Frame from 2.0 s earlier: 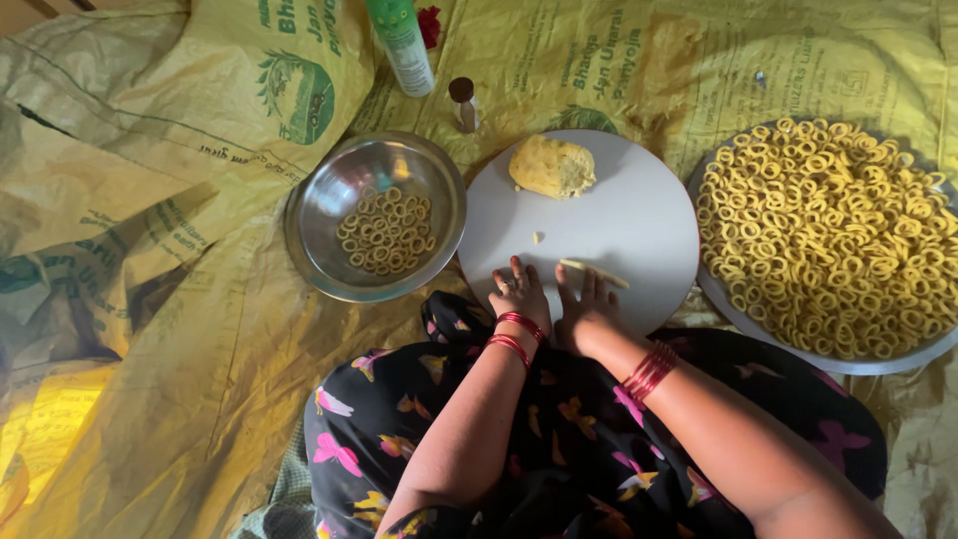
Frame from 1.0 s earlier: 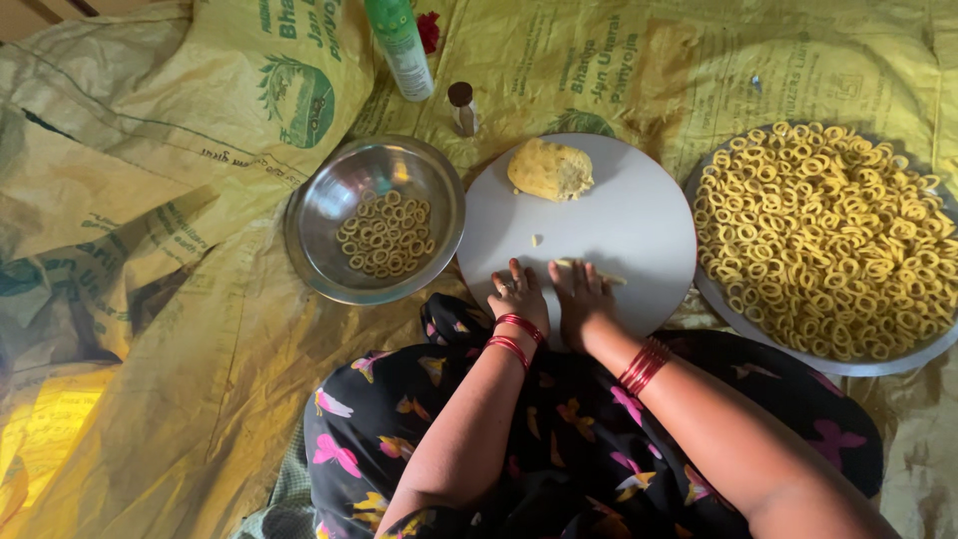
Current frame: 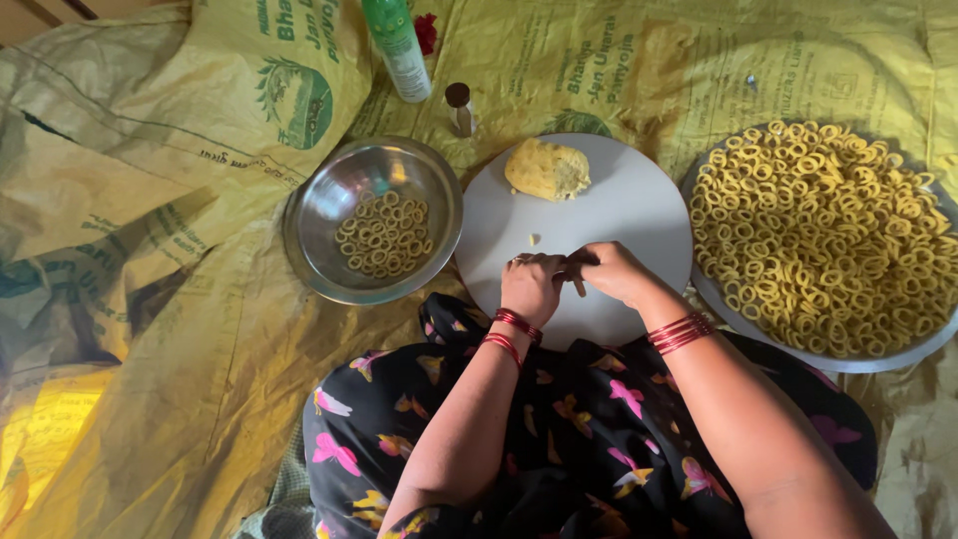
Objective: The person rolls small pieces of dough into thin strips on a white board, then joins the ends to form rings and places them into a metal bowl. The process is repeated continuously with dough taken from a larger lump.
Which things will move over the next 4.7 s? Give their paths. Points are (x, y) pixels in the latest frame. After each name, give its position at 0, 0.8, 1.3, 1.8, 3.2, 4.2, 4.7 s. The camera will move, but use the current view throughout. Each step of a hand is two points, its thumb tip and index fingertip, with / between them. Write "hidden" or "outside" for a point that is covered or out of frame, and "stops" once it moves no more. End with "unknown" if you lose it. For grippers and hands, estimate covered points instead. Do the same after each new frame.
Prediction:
thin yellow dough strip: (576, 279) (601, 253) (603, 248) (605, 244) (612, 245) (573, 260) (611, 244)
left hand: (561, 277)/(563, 262) (512, 271)/(508, 236) (546, 299)/(534, 279) (546, 317)/(537, 280) (544, 320)/(545, 284) (547, 313)/(546, 279) (544, 321)/(544, 281)
right hand: (581, 268)/(568, 267) (602, 238)/(596, 245) (587, 303)/(595, 261) (597, 275)/(620, 236) (610, 272)/(629, 232) (562, 317)/(560, 272) (605, 264)/(625, 228)

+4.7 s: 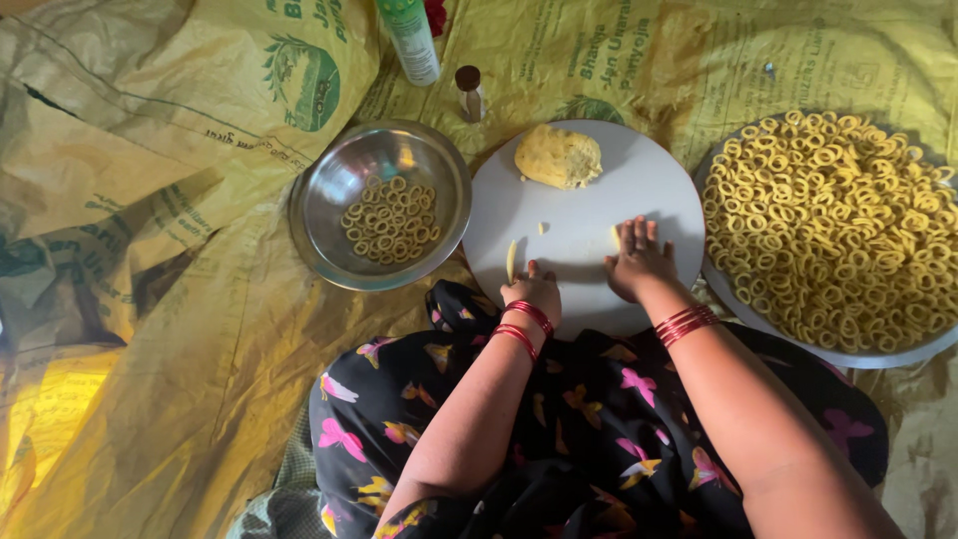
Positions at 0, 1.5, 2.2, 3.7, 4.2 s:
thin yellow dough strip: (615, 235) hidden (604, 234) (586, 232) (606, 224)
right hand: (608, 255)/(629, 219) (561, 276)/(571, 236) (596, 249)/(614, 216) (560, 287)/(586, 243) (582, 259)/(613, 213)

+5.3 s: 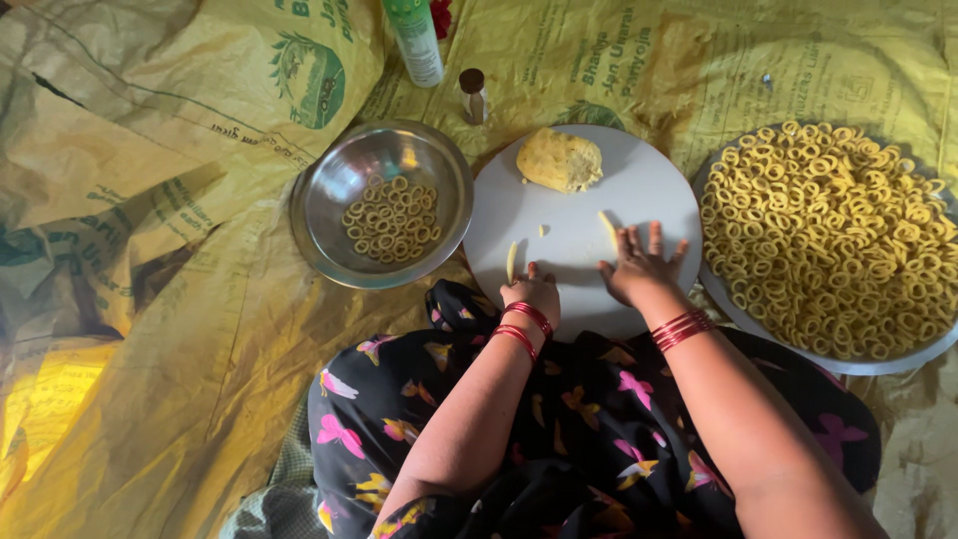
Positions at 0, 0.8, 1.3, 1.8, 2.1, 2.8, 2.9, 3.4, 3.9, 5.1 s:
thin yellow dough strip: (609, 229) (605, 233) (615, 236) (590, 235) (594, 234) (615, 232) (606, 228) (616, 232) (610, 235) (580, 239)
right hand: (601, 260)/(622, 227) (588, 280)/(620, 239) (606, 275)/(638, 239) (578, 298)/(599, 255) (576, 299)/(598, 252) (599, 277)/(628, 233) (582, 284)/(613, 238) (599, 282)/(632, 238) (593, 289)/(628, 248) (571, 295)/(584, 257)

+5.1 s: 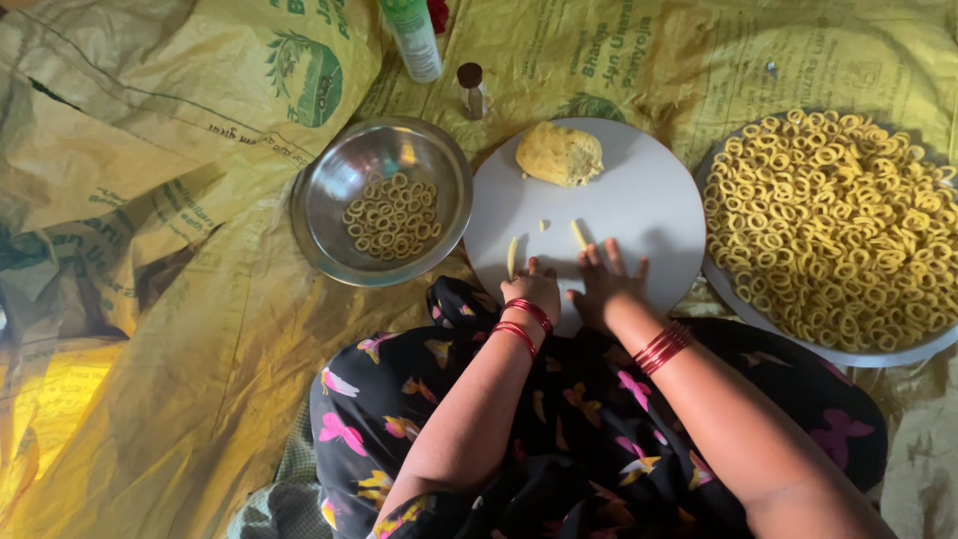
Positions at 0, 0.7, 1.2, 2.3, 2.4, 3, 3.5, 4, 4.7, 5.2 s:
thin yellow dough strip: (579, 235) (582, 231) (603, 225) hidden hidden hidden hidden (649, 224) (618, 214) (639, 222)
right hand: (571, 293)/(584, 253) (558, 281)/(585, 238) (587, 269)/(610, 226) (570, 261)/(589, 224) (570, 262)/(589, 225) (567, 266)/(588, 228) (603, 242)/(628, 204) (632, 241)/(663, 204) (591, 248)/(618, 210) (571, 258)/(596, 219)

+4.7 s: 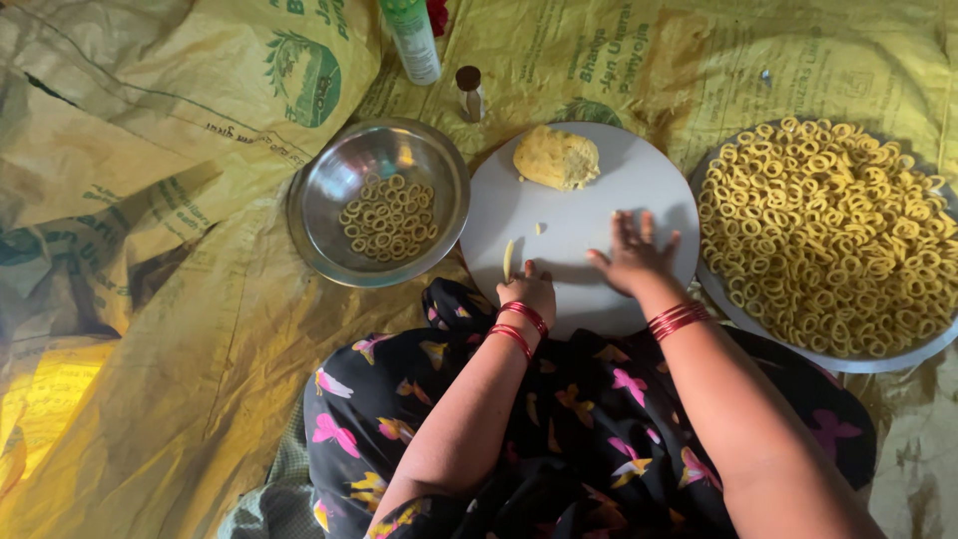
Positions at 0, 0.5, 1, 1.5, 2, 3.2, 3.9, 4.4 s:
thin yellow dough strip: (615, 217) (636, 225) (657, 233) (597, 246) (586, 222) (624, 237) stops
right hand: (589, 250)/(616, 213) (569, 260)/(594, 221) (621, 258)/(671, 217) (649, 229)/(690, 200) (559, 278)/(580, 235) (621, 269)/(655, 234) (611, 281)/(647, 243) (610, 289)/(642, 250)

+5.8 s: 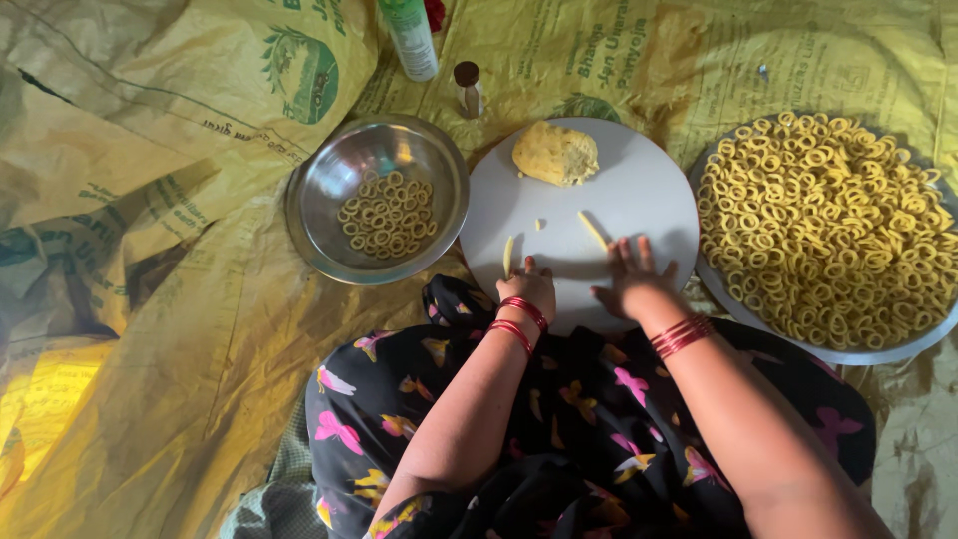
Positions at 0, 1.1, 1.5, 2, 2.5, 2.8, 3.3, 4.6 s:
thin yellow dough strip: (594, 232) (590, 225) (598, 226) (597, 227) (608, 224) (594, 242) (586, 246) (552, 258)
left hand: (540, 298)/(543, 271) (543, 300)/(542, 272) (540, 302)/(541, 275) (539, 301)/(541, 273) (549, 277)/(554, 273) (564, 264)/(564, 241) (573, 260)/(569, 261) (543, 265)/(540, 263)
right hand: (591, 290)/(613, 245) (569, 279)/(595, 232) (588, 271)/(616, 227) (599, 276)/(610, 231) (621, 241)/(623, 236) (603, 238)/(601, 235) (604, 232)/(600, 234) (621, 236)/(656, 211)

